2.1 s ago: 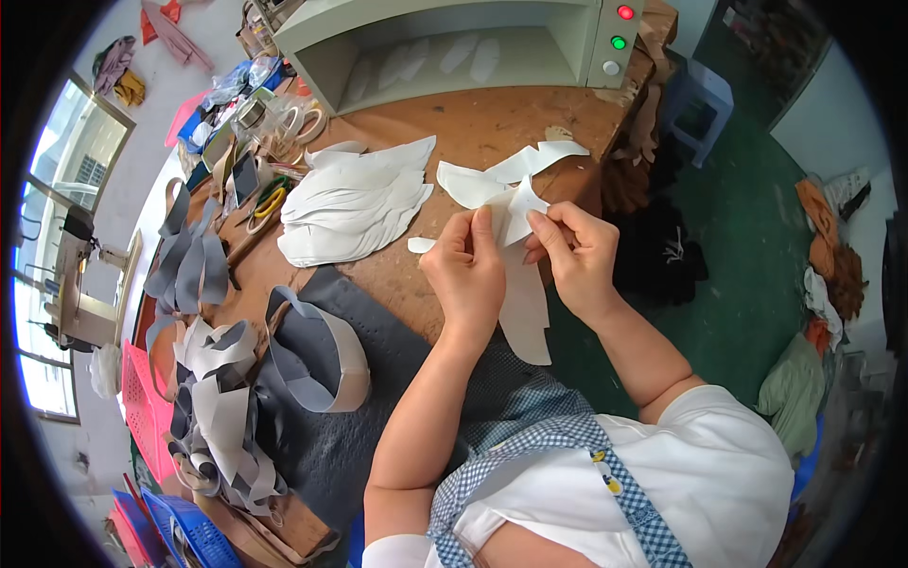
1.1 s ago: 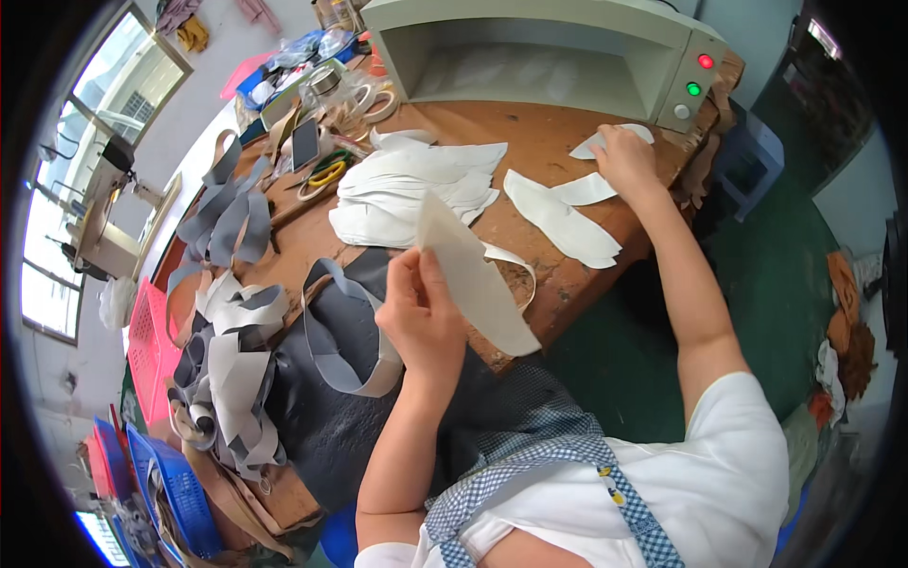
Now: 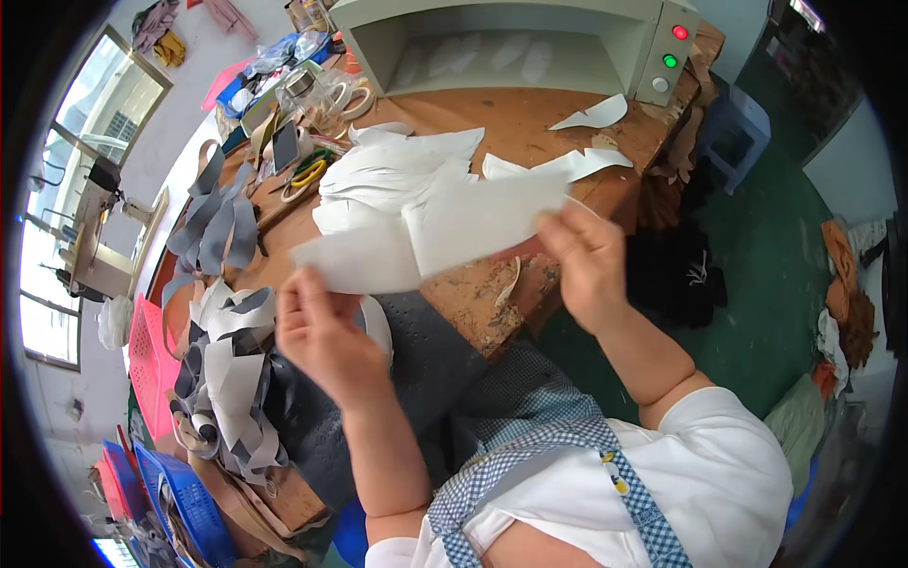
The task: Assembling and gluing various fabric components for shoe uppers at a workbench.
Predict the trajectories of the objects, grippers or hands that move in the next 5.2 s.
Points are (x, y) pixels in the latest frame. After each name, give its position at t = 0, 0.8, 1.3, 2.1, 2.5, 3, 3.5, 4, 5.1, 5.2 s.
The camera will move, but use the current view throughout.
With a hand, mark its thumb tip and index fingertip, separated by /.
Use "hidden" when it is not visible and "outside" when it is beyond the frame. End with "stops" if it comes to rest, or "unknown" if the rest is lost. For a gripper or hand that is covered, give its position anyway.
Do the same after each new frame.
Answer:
white notched heel stiffener: (490, 217) (524, 103) stops
white notched heel stiffener: (357, 258) (455, 292) (531, 220) (548, 249) stops
white notched heel stiffener: (504, 168) (536, 200) (554, 144) (501, 159) (522, 184) (503, 205) (492, 187) (642, 128) (509, 144) (522, 125)
white notched heel stiffener: hidden hidden hidden hidden hidden hidden (373, 199) (269, 141) (455, 157) (460, 165)
left hand: (302, 273)/(319, 270) (360, 261)/(376, 252) (473, 185)/(488, 192) (530, 239)/(533, 201) (525, 222)/(507, 186) (491, 221)/(496, 215) (320, 225)/(335, 221) (257, 175)/(251, 164) (440, 172)/(455, 177) (433, 174)/(448, 179)
right hand: (542, 224)/(516, 209) (552, 177)/(566, 160) (597, 175)/(599, 175) (539, 221)/(531, 214) (538, 206)/(539, 207) (511, 208)/(519, 213) (551, 184)/(550, 190) (676, 137)/(662, 136) (525, 167)/(525, 157) (537, 157)/(536, 152)

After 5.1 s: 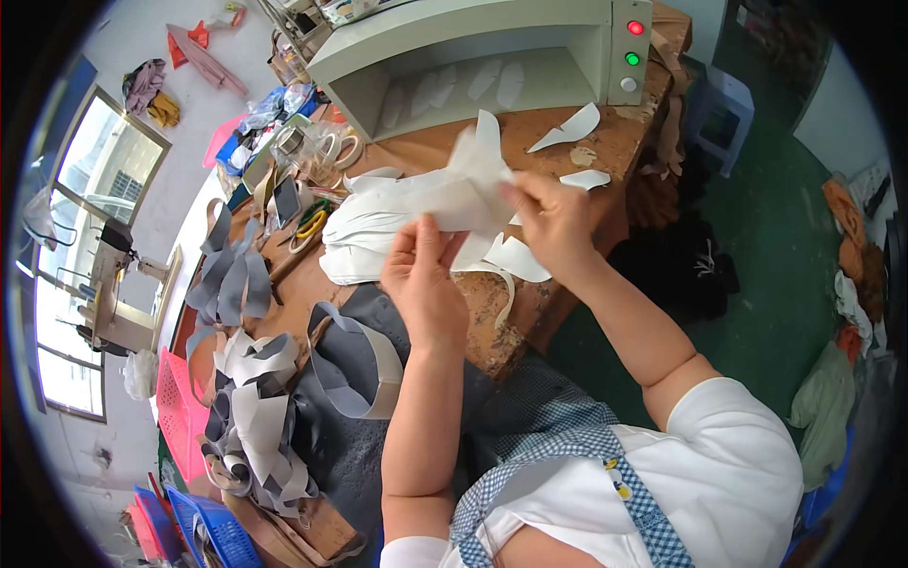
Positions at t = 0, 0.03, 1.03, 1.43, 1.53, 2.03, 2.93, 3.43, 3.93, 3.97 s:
white notched heel stiffener: (482, 177) (492, 157) (503, 187) (507, 198) stops
white notched heel stiffener: hidden hidden (506, 164) (501, 211) (509, 215) (548, 148) (551, 177) stops
white notched heel stiffener: hidden hidden hidden hidden hidden hidden (415, 237) (418, 240) (418, 255) (417, 254)
white notched heel stiffener: (433, 199) (440, 204) (456, 189) (464, 199) (462, 200) (406, 215) (416, 235) (393, 252) (375, 266) (375, 267)
left hand: (422, 215)/(437, 216) (416, 217)/(431, 219) (520, 189)/(513, 184) (466, 212)/(486, 216) (460, 215)/(482, 219) (337, 270)/(348, 266) (415, 264)/(418, 257) (431, 265)/(423, 255) (415, 270)/(420, 266) (414, 271)/(419, 266)
right hand: (500, 196)/(500, 186) (510, 185)/(510, 179) (540, 196)/(536, 176) (505, 216)/(505, 213) (507, 209)/(511, 212) (604, 114)/(592, 119) (443, 283)/(445, 243) (441, 266)/(433, 239) (432, 276)/(426, 258) (431, 274)/(426, 259)

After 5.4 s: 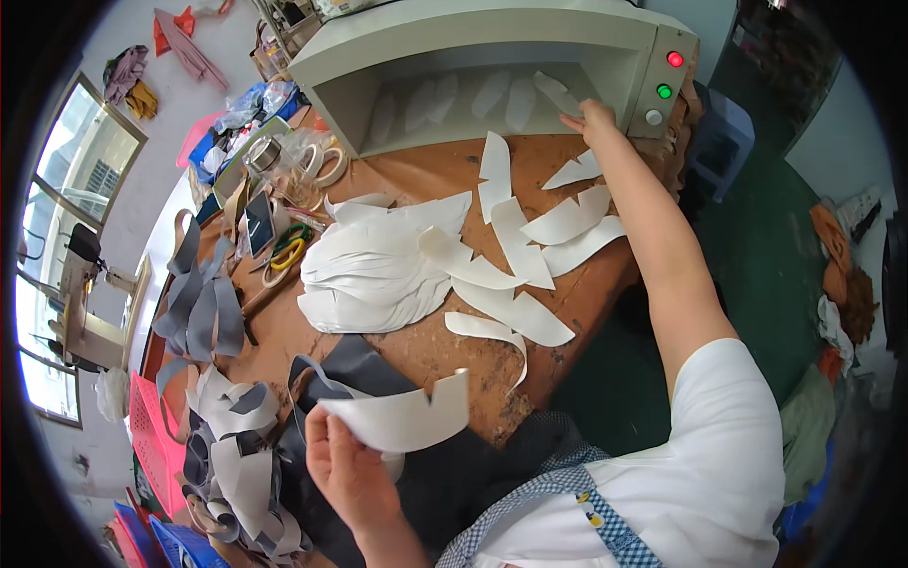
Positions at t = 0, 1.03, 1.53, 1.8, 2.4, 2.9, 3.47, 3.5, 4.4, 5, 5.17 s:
white notched heel stiffener: (400, 419) (413, 186) stops
white notched heel stiffener: (519, 104) hidden hidden hidden hidden (383, 257) (384, 431) (386, 430) (415, 420) (403, 423) (400, 424)
grey fabric shoe upper loop: (333, 390) (333, 390) (333, 390) (333, 390) (333, 390) (333, 390) (333, 390) (333, 390) (349, 420) (346, 425) (343, 425)
left hand: (331, 416)/(335, 402) (461, 446)/(465, 437) (466, 442)/(470, 432) unknown
right hand: (576, 102)/(577, 100) (492, 106)/(492, 103) (487, 87)/(487, 87) (480, 94)/(482, 96) (497, 73)/(485, 66) (366, 196)/(323, 174) (382, 435)/(355, 406) (392, 450)/(369, 425) (409, 457)/(397, 419) (397, 458)/(387, 426) (396, 458)/(384, 428)

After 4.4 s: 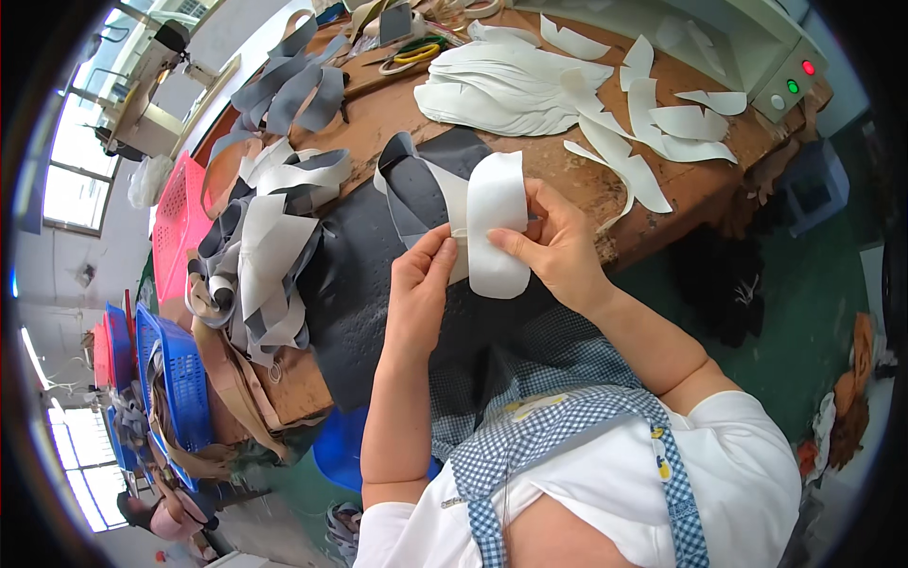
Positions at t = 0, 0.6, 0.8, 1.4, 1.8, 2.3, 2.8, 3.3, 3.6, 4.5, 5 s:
white notched heel stiffener: (497, 224) (480, 225) (477, 225) (447, 238) (447, 237) (452, 253) (445, 266) (451, 279) (430, 301) (500, 264) (482, 263)
grey fabric shoe upper loop: (426, 203) (423, 203) (420, 202) (418, 205) (416, 206) (420, 221) (417, 228) (432, 234) (439, 251) (514, 222) (501, 220)
left hand: (452, 241)/(464, 229) (446, 241)/(464, 228) (447, 245)/(461, 230) (432, 268)/(436, 247) (432, 269)/(435, 246) (449, 273)/(448, 253) (445, 277)/(444, 257) (455, 282)/(451, 271) (428, 306)/(417, 297) (469, 293)/(466, 290) (460, 290)/(449, 289)
right hand: (495, 236)/(498, 194) (480, 235)/(484, 197) (477, 235)/(480, 198) (451, 227)/(454, 200) (452, 232)/(455, 203) (448, 229)/(450, 194) (433, 241)/(434, 203) (438, 234)/(458, 176) (464, 228)/(450, 159) (489, 269)/(479, 263) (456, 238)/(455, 249)

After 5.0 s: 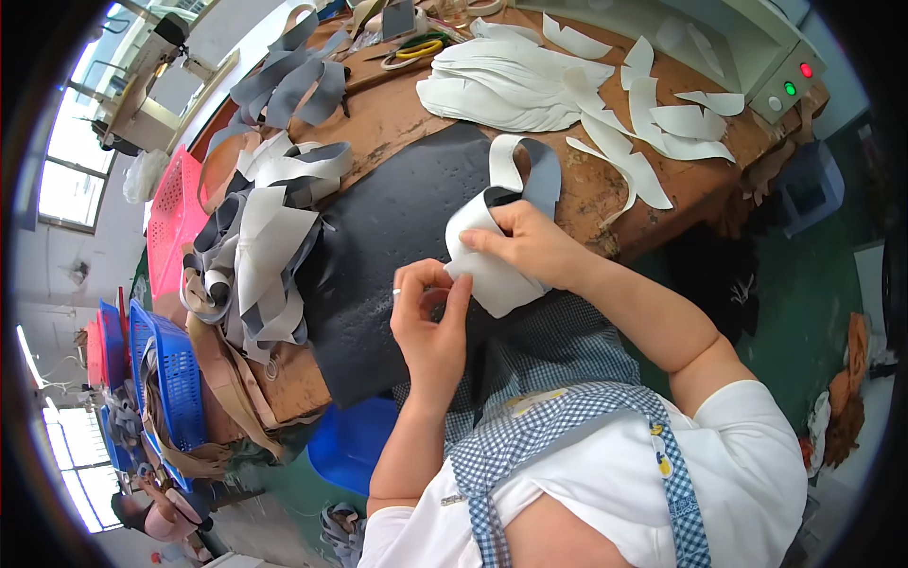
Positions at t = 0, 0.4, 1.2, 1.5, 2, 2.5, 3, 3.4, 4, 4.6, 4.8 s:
white notched heel stiffener: (490, 256) (423, 262) (466, 264) (470, 264) (476, 269) (474, 252) (457, 223) (442, 207) (459, 240) (449, 250) (460, 260)
grey fabric shoe upper loop: (508, 213) (433, 256) (481, 236) (480, 233) (477, 236) (470, 244) (461, 225) (444, 204) (456, 227) (445, 240) (452, 249)
left hand: (467, 282)/(457, 281) (367, 263)/(377, 256) (463, 248)/(450, 238) (459, 242)/(449, 236) (457, 238)/(440, 227) (420, 217)/(441, 214) (472, 248)/(469, 225) (479, 237)/(458, 212) (436, 239)/(440, 225) (415, 244)/(423, 224) (417, 250)/(425, 226)
right hand: (464, 229)/(462, 241) (423, 228)/(425, 242) (500, 298)/(488, 271) (500, 289)/(486, 257) (504, 293)/(484, 253) (484, 234)/(493, 242) (456, 188)/(469, 198) (464, 164)/(471, 176) (459, 229)/(465, 228) (460, 247)/(465, 252) (469, 254)/(473, 264)

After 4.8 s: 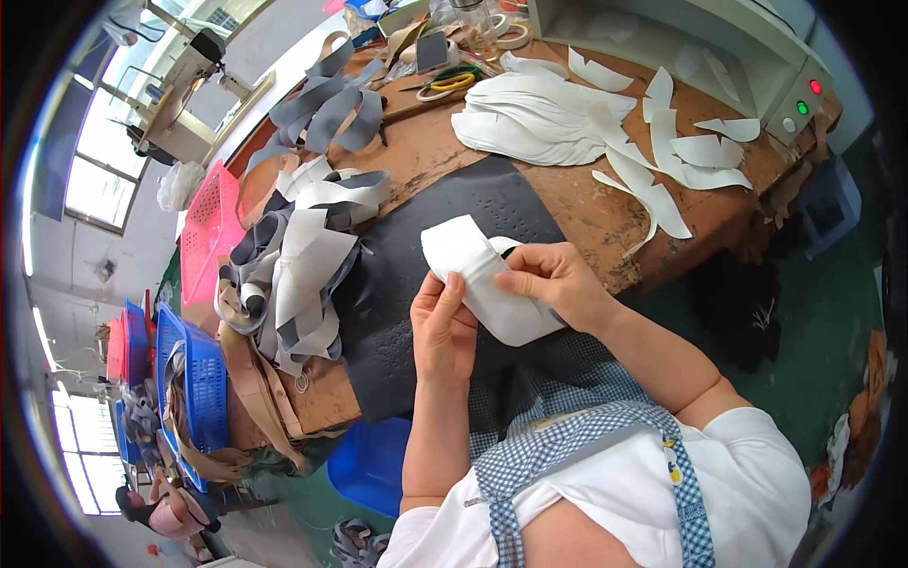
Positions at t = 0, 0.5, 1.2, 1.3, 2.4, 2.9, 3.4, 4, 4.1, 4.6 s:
white notched heel stiffener: (490, 287) (522, 365) hidden hidden (465, 300) (465, 300) (465, 300) (465, 300) (465, 300) (531, 289)
grey fabric shoe upper loop: (485, 275) (524, 375) (338, 256) (351, 263) (420, 322) (420, 322) (420, 322) (420, 322) (420, 322) (525, 280)
tan fabric shoe upper strip: (281, 396) (281, 396) (281, 396) (281, 396) (310, 385) (315, 368) (362, 323) (412, 300) (419, 292) (739, 191)
left hand: (451, 276)/(457, 254) (444, 443)/(494, 319) (399, 285)/(373, 240) (417, 302)/(399, 253) (317, 401)/(306, 394) (250, 336)/(247, 326) (262, 335)/(254, 318) (401, 302)/(395, 289) (406, 292)/(398, 275) (510, 344)/(498, 298)
right hand: (498, 281)/(502, 291) (582, 265)/(504, 303) (476, 144)/(456, 127) (485, 151)/(463, 133) (297, 389)/(317, 402) (285, 370)/(292, 375) (341, 283)/(330, 285) (439, 235)/(440, 279) (439, 232)/(435, 284) (786, 232)/(755, 143)

